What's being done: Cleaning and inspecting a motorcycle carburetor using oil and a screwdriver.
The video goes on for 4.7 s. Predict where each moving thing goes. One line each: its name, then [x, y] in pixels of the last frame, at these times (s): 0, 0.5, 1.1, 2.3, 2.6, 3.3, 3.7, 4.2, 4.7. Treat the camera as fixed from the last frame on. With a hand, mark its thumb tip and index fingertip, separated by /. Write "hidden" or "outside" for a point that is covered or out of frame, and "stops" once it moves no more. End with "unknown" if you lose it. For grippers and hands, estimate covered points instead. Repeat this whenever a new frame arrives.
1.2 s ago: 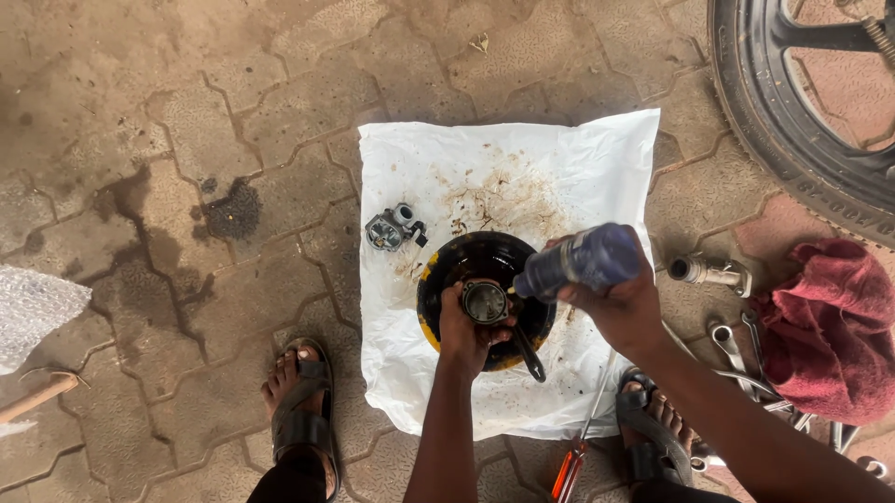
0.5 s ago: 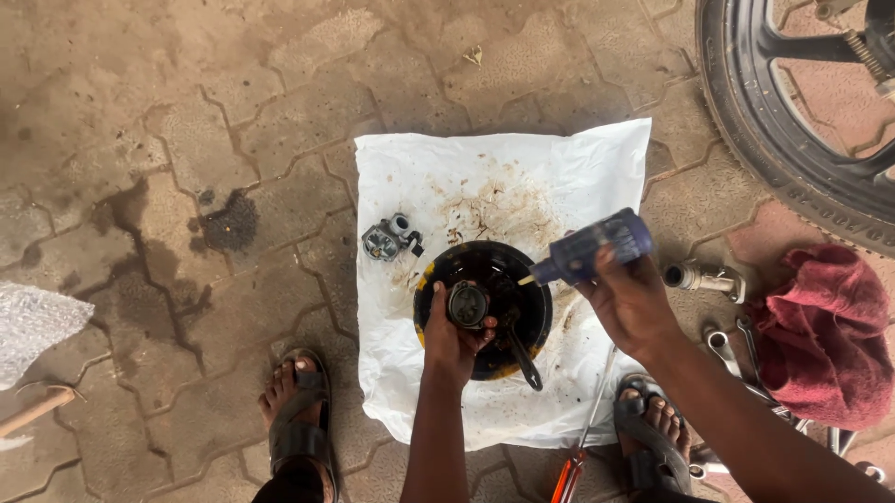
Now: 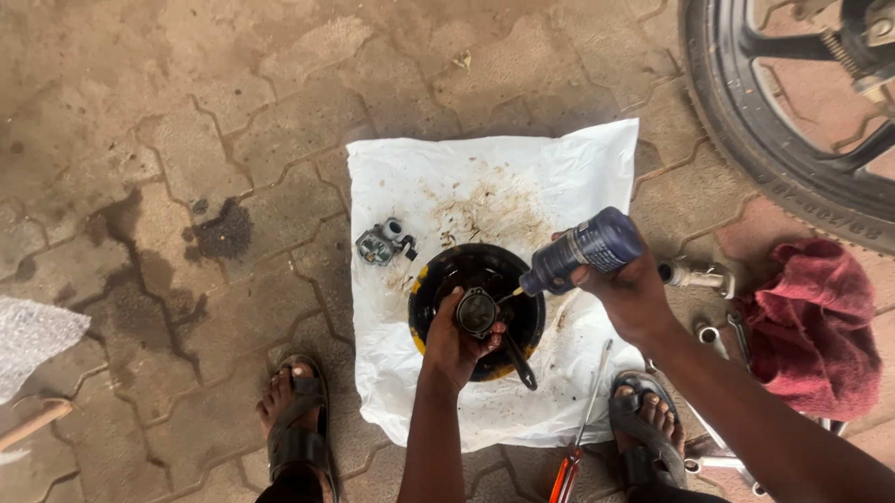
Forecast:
blue oil bottle with nozzle: [585, 250] [643, 253] [640, 252] [591, 215] [615, 211] stops
round metal carburetor float bowl: [477, 312] [469, 296] [479, 297] [451, 312] [437, 308] [469, 311] [480, 317] stops
black-handled cleaning brush: [517, 359] [517, 359] [517, 359] [517, 359] [517, 359] [509, 358] [517, 322] [520, 360] [517, 349]
left hand: [456, 288]/[485, 297] [488, 293]/[472, 279] [447, 258]/[492, 269] [426, 293]/[440, 286] [414, 290]/[439, 281] [446, 292]/[465, 288] [455, 299]/[473, 289] [460, 291]/[466, 279] [465, 291]/[481, 293]
right hand: [572, 272]/[582, 234] [674, 226]/[626, 241] [681, 220]/[624, 243] [598, 233]/[592, 202] [535, 287]/[512, 277] [510, 353]/[489, 346] [504, 336]/[493, 328] [509, 345]/[498, 342] [515, 330]/[504, 321]

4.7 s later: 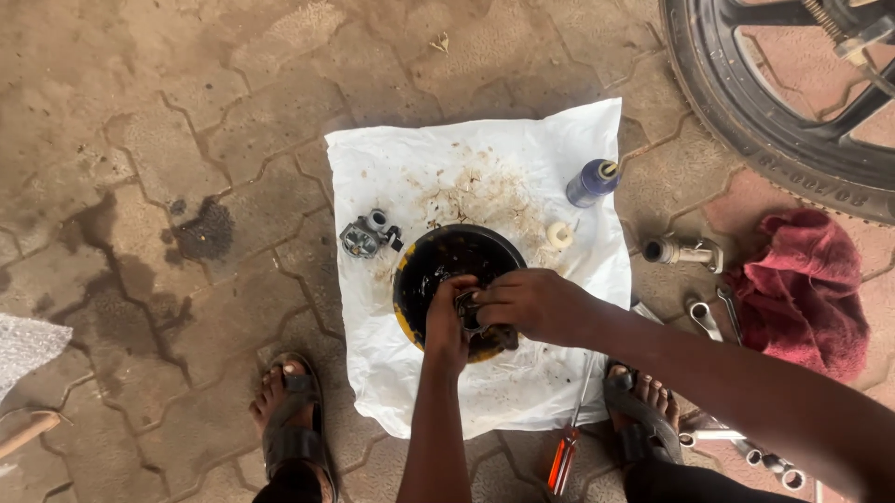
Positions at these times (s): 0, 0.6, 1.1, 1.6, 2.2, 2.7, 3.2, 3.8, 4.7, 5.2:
black-handled cleaning brush: [502, 331] [510, 333] [507, 312] [506, 290] [504, 280] [492, 291] [486, 293] [503, 335] [510, 331] [505, 283]
left hand: [448, 279]/[465, 280] [468, 283]/[487, 290] [462, 276]/[478, 281] [434, 280]/[455, 268] [436, 269]/[447, 257] [446, 279]/[453, 287] [444, 289]/[448, 297] [451, 282]/[448, 263] [465, 289]/[484, 302] [458, 289]/[478, 298]
right hand: [499, 314]/[488, 305] [513, 318]/[494, 318] [508, 312]/[501, 303] [503, 305]/[504, 292] [504, 294]/[502, 279] [487, 309]/[492, 299] [488, 322]/[482, 312] [494, 306]/[490, 299] [501, 326]/[487, 323] [493, 311]/[487, 302]

